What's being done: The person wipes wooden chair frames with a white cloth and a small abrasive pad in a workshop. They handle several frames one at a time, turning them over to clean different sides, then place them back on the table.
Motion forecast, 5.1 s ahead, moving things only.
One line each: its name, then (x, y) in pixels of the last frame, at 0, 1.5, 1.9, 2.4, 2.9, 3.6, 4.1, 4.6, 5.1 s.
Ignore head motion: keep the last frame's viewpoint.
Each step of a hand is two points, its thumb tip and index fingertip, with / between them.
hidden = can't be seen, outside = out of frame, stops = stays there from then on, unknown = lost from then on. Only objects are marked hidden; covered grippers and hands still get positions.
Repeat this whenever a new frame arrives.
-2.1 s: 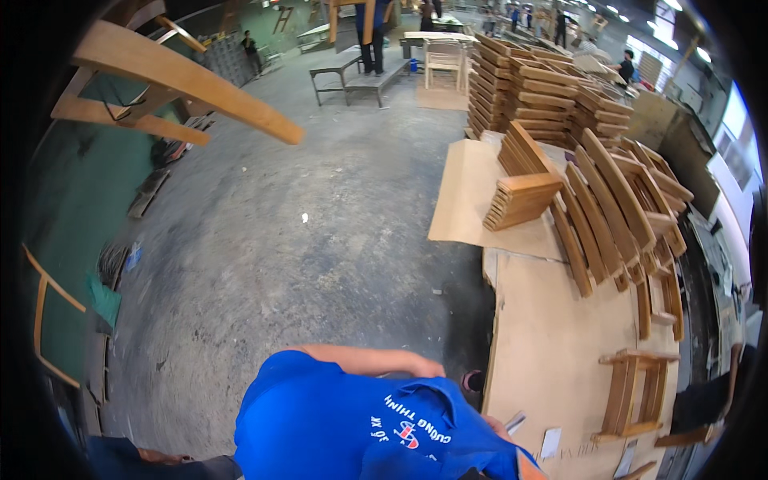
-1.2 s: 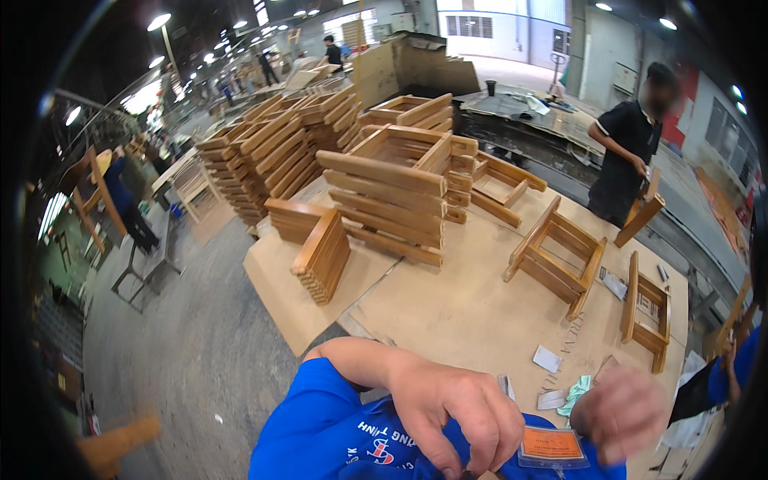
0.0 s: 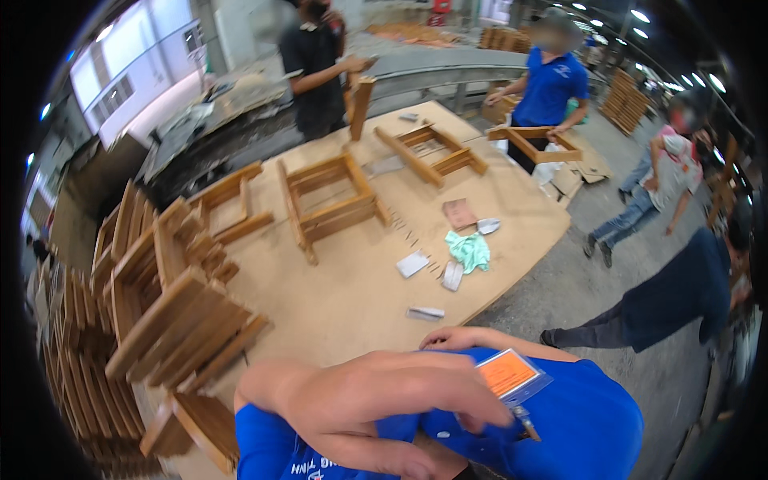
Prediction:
left hand: (429, 472)/(476, 421) (387, 314)/(384, 315) (399, 308)/(394, 305) (394, 332)/(393, 327) (398, 335)/(394, 328) (394, 331)/(391, 324) stops
right hand: (428, 348)/(424, 352) (466, 324)/(466, 326) (490, 332)/(487, 333) (485, 346)/(483, 346) (487, 358)/(490, 359) (492, 365)/(490, 369) (520, 362)/(513, 369) (547, 315)/(527, 315) (556, 315)/(533, 312)

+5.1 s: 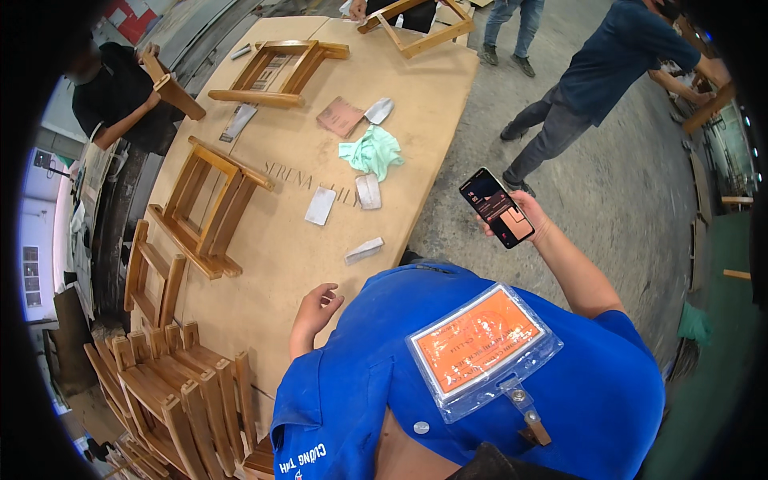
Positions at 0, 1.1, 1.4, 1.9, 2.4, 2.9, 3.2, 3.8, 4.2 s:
black smartphone: (497, 208) (492, 204) (492, 204) (466, 253) hidden hidden hidden hidden hidden
left hand: (341, 299)/(336, 289) (345, 304)/(340, 293) (355, 297)/(352, 287) (446, 267)/(445, 264) (457, 259)/(460, 255) (446, 255)/(448, 255) (439, 252)/(443, 250) (353, 312)/(357, 301) (352, 323)/(344, 301)
right hand: (508, 193)/(478, 200) (506, 190)/(474, 197) (505, 189)/(476, 197) (481, 246)/(476, 256) (493, 251)/(492, 258) (461, 257)/(459, 258) (449, 256)/(447, 256) (431, 247)/(428, 245) (414, 233)/(411, 236)

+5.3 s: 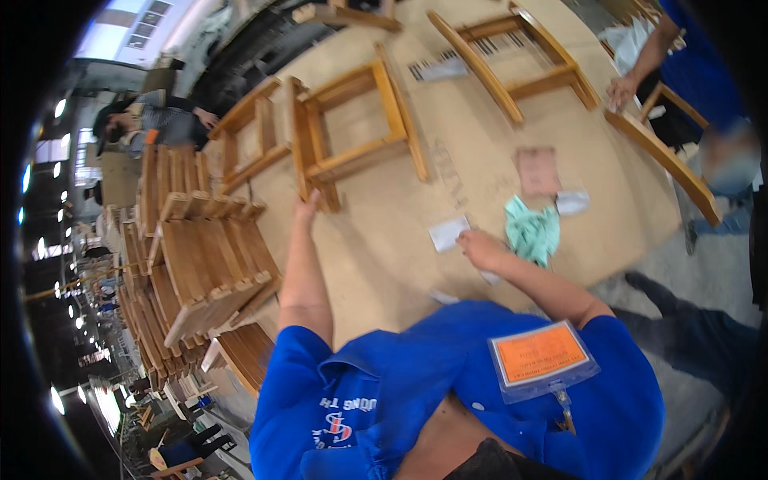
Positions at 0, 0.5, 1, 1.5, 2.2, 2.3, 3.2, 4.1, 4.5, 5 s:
wooden chair arm frame: (354, 122) (352, 121) (342, 144) (368, 264) (374, 299) (370, 302) (381, 309) stops
white sanding sheet: (449, 233) (445, 236) (487, 254) (517, 261) (475, 292) (472, 296) (454, 319) (445, 283) (443, 274) (435, 250)
left hand: (317, 192)/(303, 192) (321, 190)/(320, 190) (322, 212)/(319, 204) (345, 342)/(332, 316) (355, 343)/(346, 326) (354, 351)/(340, 332) (329, 362)/(320, 344) stops
right hand: (466, 253)/(459, 243) (456, 244)/(440, 229) (496, 232)/(479, 234) (523, 249)/(516, 243) (490, 298)/(481, 283) (488, 297)/(478, 283) (463, 314)/(446, 308) (459, 286)/(445, 280) (452, 270)/(440, 264) (445, 253)/(434, 246)

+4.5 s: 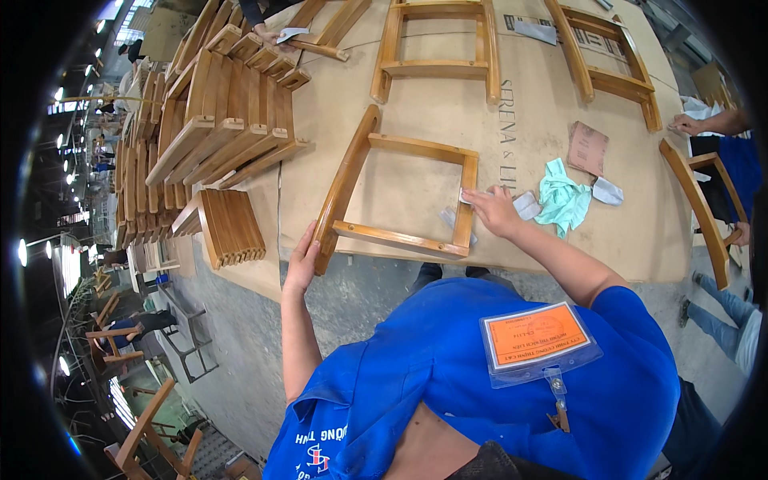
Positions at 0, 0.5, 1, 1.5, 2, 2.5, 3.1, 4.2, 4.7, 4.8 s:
wooden chair arm frame: (400, 192) (401, 191) (399, 191) (399, 193) (399, 191) (398, 191) (418, 221) (377, 209) (377, 202) (377, 202)
white sanding sheet: (467, 196) (468, 170) (473, 162) (473, 189) (470, 237) (474, 207) (523, 217) (456, 221) (444, 221) (453, 218)
left hand: (317, 243)/(314, 222) (318, 243)/(315, 223) (317, 242)/(314, 222) (315, 240)/(313, 219) (315, 239)/(313, 219) (318, 240)/(315, 221) (373, 280)/(373, 273) (373, 271)/(372, 264) (378, 267)/(372, 259) (379, 267)/(373, 259)
right hand: (473, 200)/(463, 191) (472, 182)/(464, 172) (479, 181)/(472, 171) (480, 204)/(466, 191) (480, 235)/(460, 224) (482, 233)/(465, 217) (524, 237)/(518, 214) (453, 232)/(447, 214) (453, 225)/(448, 211) (455, 225)/(450, 210)

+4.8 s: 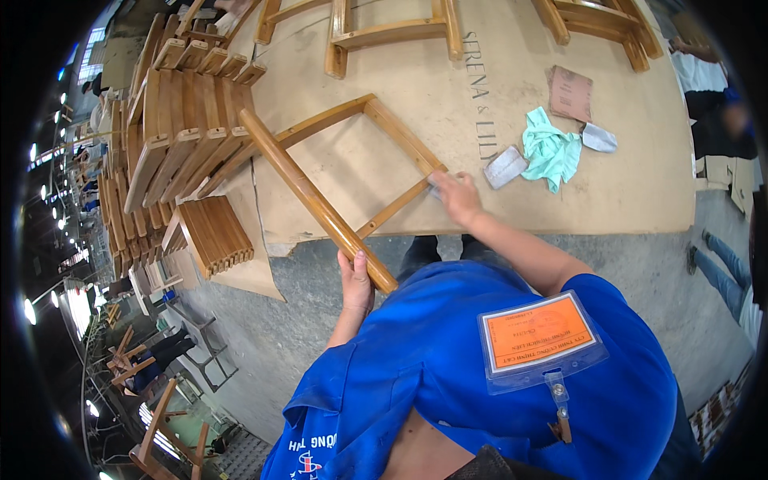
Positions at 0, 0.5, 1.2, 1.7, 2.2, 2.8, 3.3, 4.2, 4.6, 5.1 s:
white sanding sheet: (434, 185) (430, 188) (410, 197) (385, 225) (372, 221) (379, 216) (437, 169) (381, 106) (392, 98) (483, 100)
left hand: (359, 250)/(354, 242) (357, 249)/(354, 244) (365, 244)/(356, 237) (362, 242)/(351, 234) (357, 240)/(348, 232) (354, 240)/(346, 233) (308, 175)/(304, 182) (310, 188)/(266, 172) (315, 193)/(269, 175) (312, 190)/(263, 162)
right hand: (437, 192)/(430, 177) (431, 204)/(422, 189) (407, 223)/(389, 211) (398, 228)/(371, 223) (390, 234)/(362, 228) (390, 226)/(366, 217) (445, 179)/(431, 164) (374, 123)/(361, 103) (400, 109)/(394, 87) (480, 102)/(475, 97)

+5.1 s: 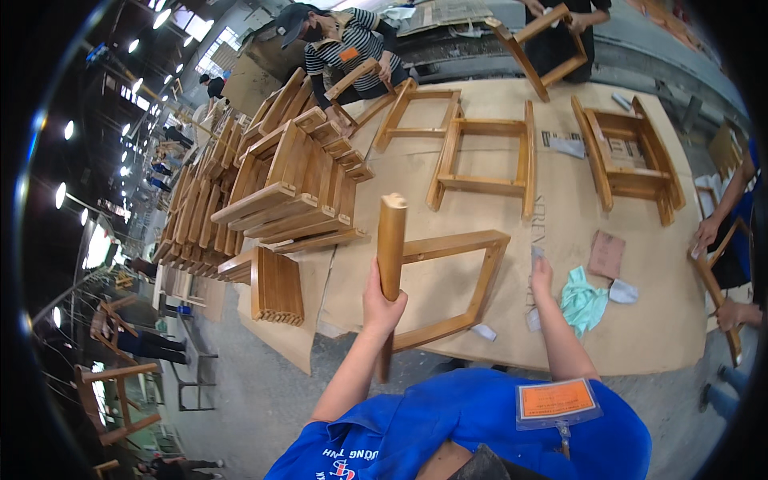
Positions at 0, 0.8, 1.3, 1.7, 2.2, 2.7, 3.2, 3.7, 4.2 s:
white sanding sheet: (538, 256) (549, 247) (538, 253) (533, 251) (495, 271) (488, 291) (495, 285) (540, 267) (555, 254)
left hand: (400, 291)/(373, 254) (448, 297)/(438, 259) (456, 310)/(443, 279) (460, 312)/(448, 272) (462, 311)/(449, 275) (461, 307)/(449, 271) (460, 305)/(446, 277) (460, 305)/(446, 276) (460, 306)/(449, 271)
right hand: (535, 257)/(532, 252) (536, 261)/(529, 238) (519, 274)/(519, 249) (513, 274)/(512, 251) (499, 277)/(499, 257) (498, 294)/(493, 272) (505, 293)/(499, 274) (537, 285)/(532, 264) (540, 271)/(537, 249)

